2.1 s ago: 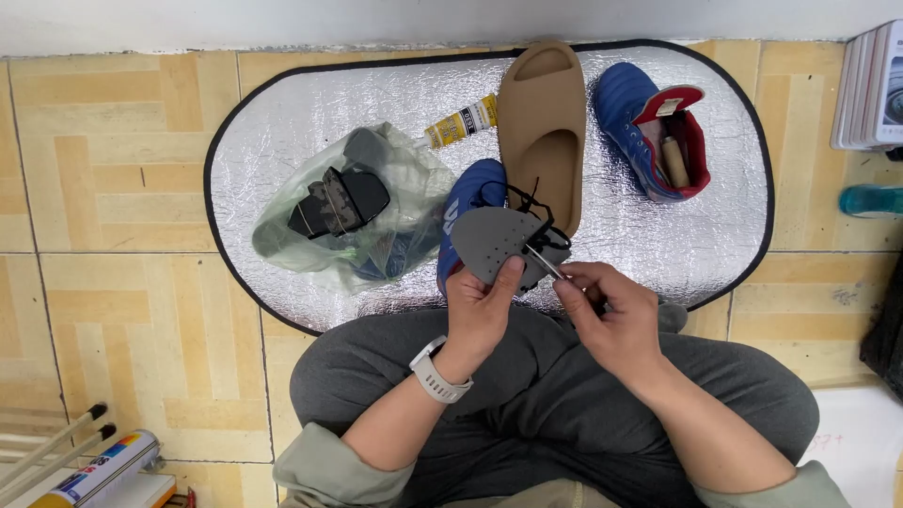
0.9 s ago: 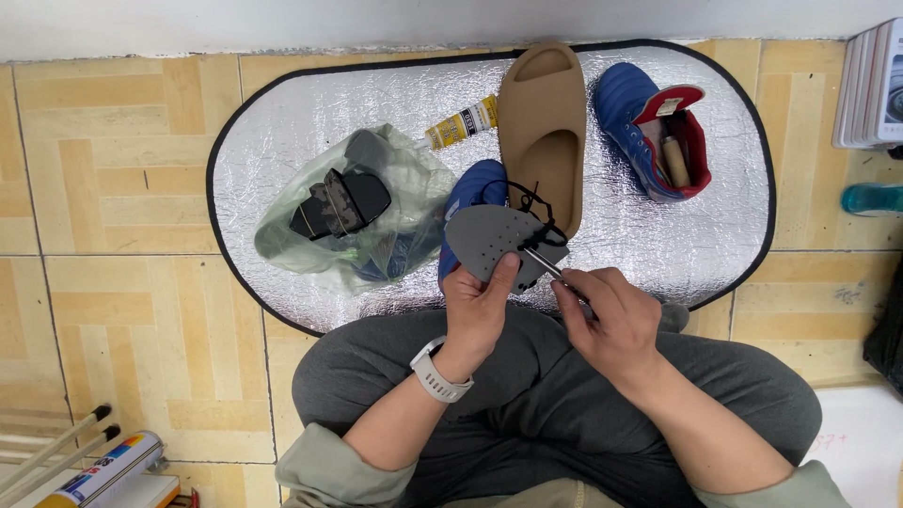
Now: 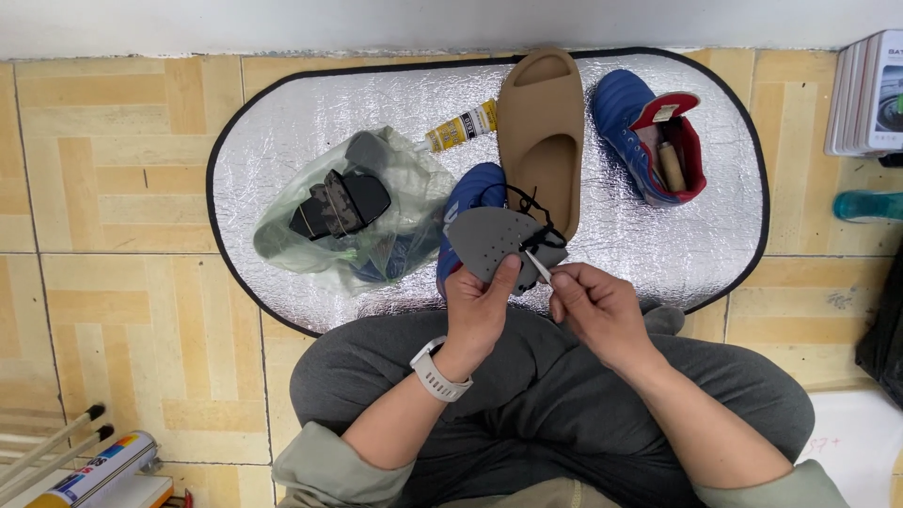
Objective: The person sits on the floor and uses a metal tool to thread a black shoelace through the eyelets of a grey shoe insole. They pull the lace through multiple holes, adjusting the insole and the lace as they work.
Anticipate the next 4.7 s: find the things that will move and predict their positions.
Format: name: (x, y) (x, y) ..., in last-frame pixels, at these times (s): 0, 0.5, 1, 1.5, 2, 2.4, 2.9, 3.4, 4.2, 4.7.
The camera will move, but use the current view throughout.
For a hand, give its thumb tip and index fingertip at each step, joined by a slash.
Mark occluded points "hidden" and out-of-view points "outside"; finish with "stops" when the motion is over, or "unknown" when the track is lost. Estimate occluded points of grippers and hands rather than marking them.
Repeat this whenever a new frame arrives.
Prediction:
metal tweezers: (547, 277) (541, 271) (542, 271) (542, 269) (541, 269) (547, 273) (542, 267) (539, 268) (535, 262) (544, 271)
right hand: (565, 273)/(542, 283) (552, 278)/(551, 267) (554, 281)/(555, 270) (555, 276)/(554, 274) (553, 275)/(552, 276) (560, 268)/(541, 276) (554, 272)/(553, 264) (556, 276)/(547, 266) (550, 273)/(540, 255) (548, 280)/(546, 264)

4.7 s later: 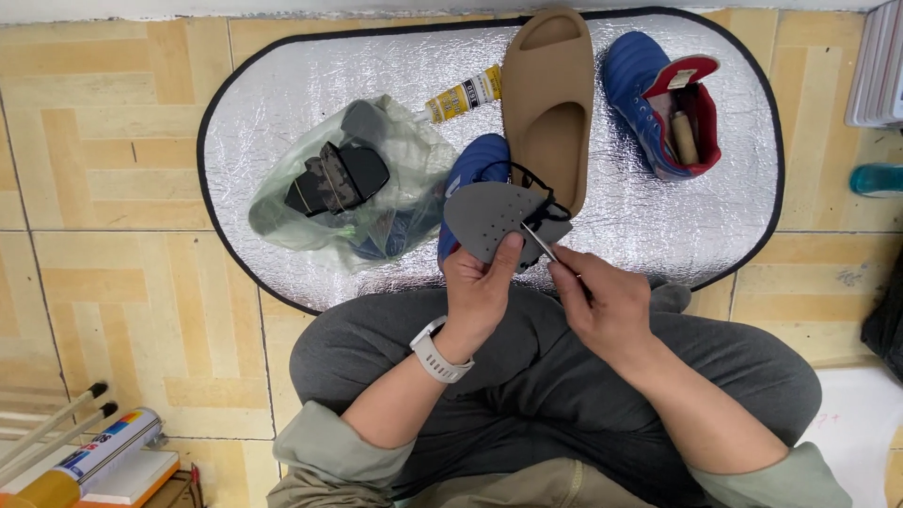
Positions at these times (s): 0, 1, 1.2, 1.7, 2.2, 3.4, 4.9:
right hand: (554, 263)/(552, 246) (577, 257)/(551, 270) (557, 262)/(566, 248) (558, 263)/(565, 249) (561, 266)/(565, 251) (576, 263)/(562, 283) (566, 271)/(570, 259)

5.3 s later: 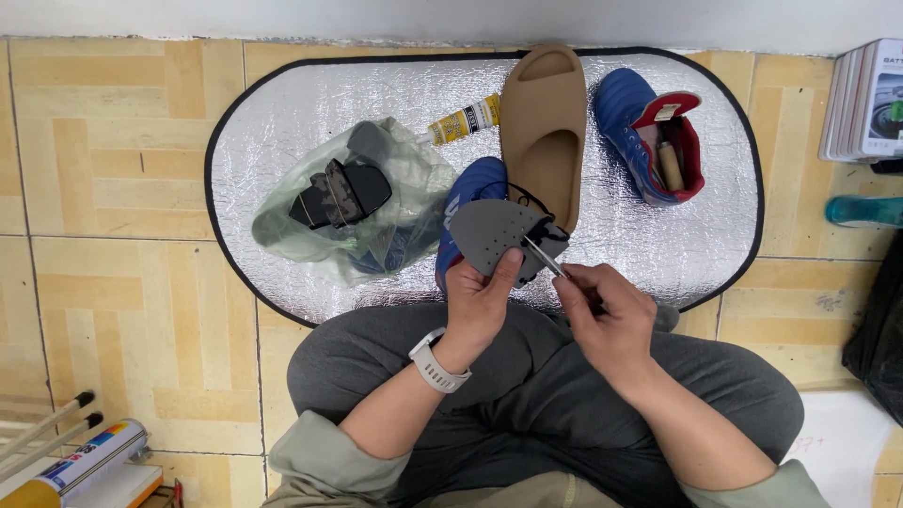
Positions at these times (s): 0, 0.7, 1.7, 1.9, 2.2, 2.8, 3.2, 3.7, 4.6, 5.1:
metal tweezers: (552, 265) (541, 264) (562, 260) (554, 263) (549, 266) (544, 264) (541, 259) (536, 252) (540, 257) (549, 259)
left hand: (512, 257)/(517, 247) (508, 256)/(514, 246) (496, 247)/(507, 250) (504, 239)/(514, 261) (502, 242)/(514, 250) (501, 244)/(510, 239) (499, 242)/(504, 231) (504, 246)/(509, 230) (509, 250)/(515, 238) (508, 247)/(516, 238)
right hand: (561, 275)/(561, 272) (553, 275)/(557, 264) (569, 271)/(569, 258) (560, 275)/(562, 260) (560, 274)/(555, 262) (553, 277)/(550, 261) (552, 274)/(549, 255) (550, 269)/(544, 245) (552, 270)/(551, 253) (553, 275)/(550, 254)

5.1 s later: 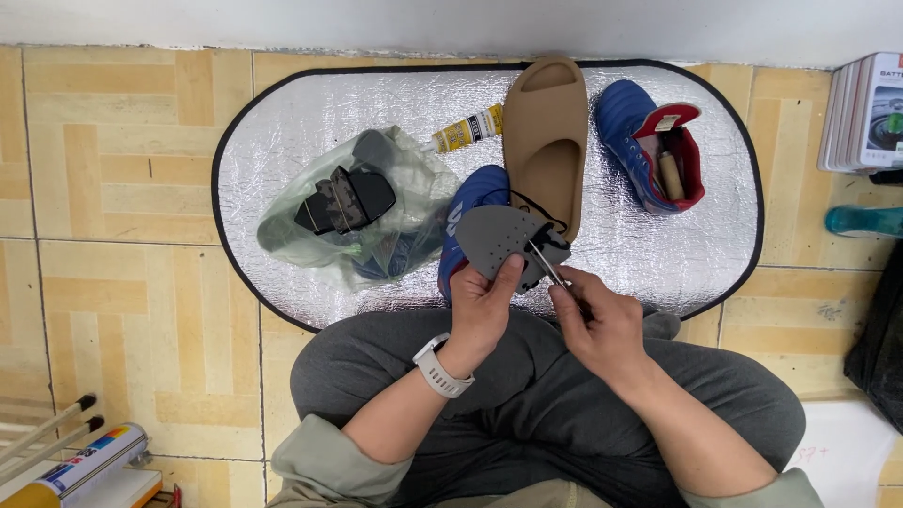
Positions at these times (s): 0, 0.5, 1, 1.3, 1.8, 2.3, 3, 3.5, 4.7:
right hand: (556, 288)/(554, 268) (570, 282)/(550, 293) (571, 281)/(547, 295) (560, 287)/(559, 269) (560, 290)/(559, 265) (558, 291)/(559, 271) (555, 286)/(551, 263) (559, 286)/(546, 276) (560, 282)/(562, 268)

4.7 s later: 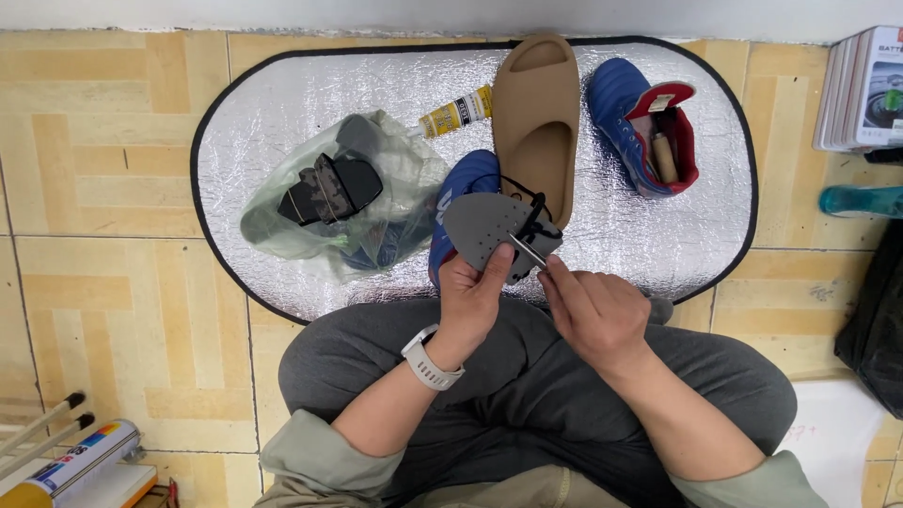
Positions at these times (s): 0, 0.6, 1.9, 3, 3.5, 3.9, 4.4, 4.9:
left hand: (502, 254)/(509, 241) (498, 251)/(506, 242) (505, 251)/(512, 243) (505, 254)/(512, 249) (490, 238)/(499, 257) (493, 239)/(502, 254) (486, 241)/(500, 249) (490, 237)/(504, 245)
right hand: (549, 268)/(551, 254) (553, 270)/(538, 266) (545, 272)/(548, 255) (563, 265)/(542, 276) (555, 268)/(555, 256) (558, 269)/(551, 260) (547, 261)/(534, 265) (560, 263)/(542, 271)

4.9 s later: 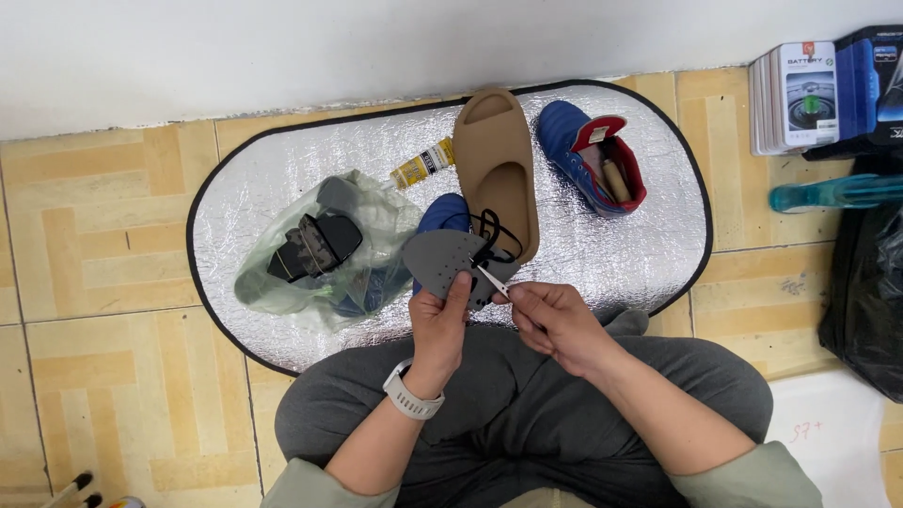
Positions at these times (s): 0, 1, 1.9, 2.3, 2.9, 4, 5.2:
grey perforated shoe insole: (454, 264) (444, 263) (457, 311) (441, 335) (418, 289) (410, 262) (432, 295)
metal tweezers: (499, 286) (521, 300) (530, 349) (501, 380) (439, 317) (449, 266) (481, 294)
black shoelace: (488, 244) (466, 255) (489, 291) (485, 314) (446, 274) (439, 250) (439, 241)
left hand: (458, 276)/(472, 282) (439, 254)/(420, 252) (443, 312)/(437, 322) (433, 345)/(439, 353) (410, 296)/(421, 294) (403, 253)/(415, 262) (446, 295)/(436, 275)
right hand: (519, 291)/(503, 300) (541, 317)/(532, 305) (546, 365)/(537, 342) (541, 402)/(519, 386) (482, 327)/(452, 318) (460, 282)/(457, 268) (467, 300)/(458, 284)

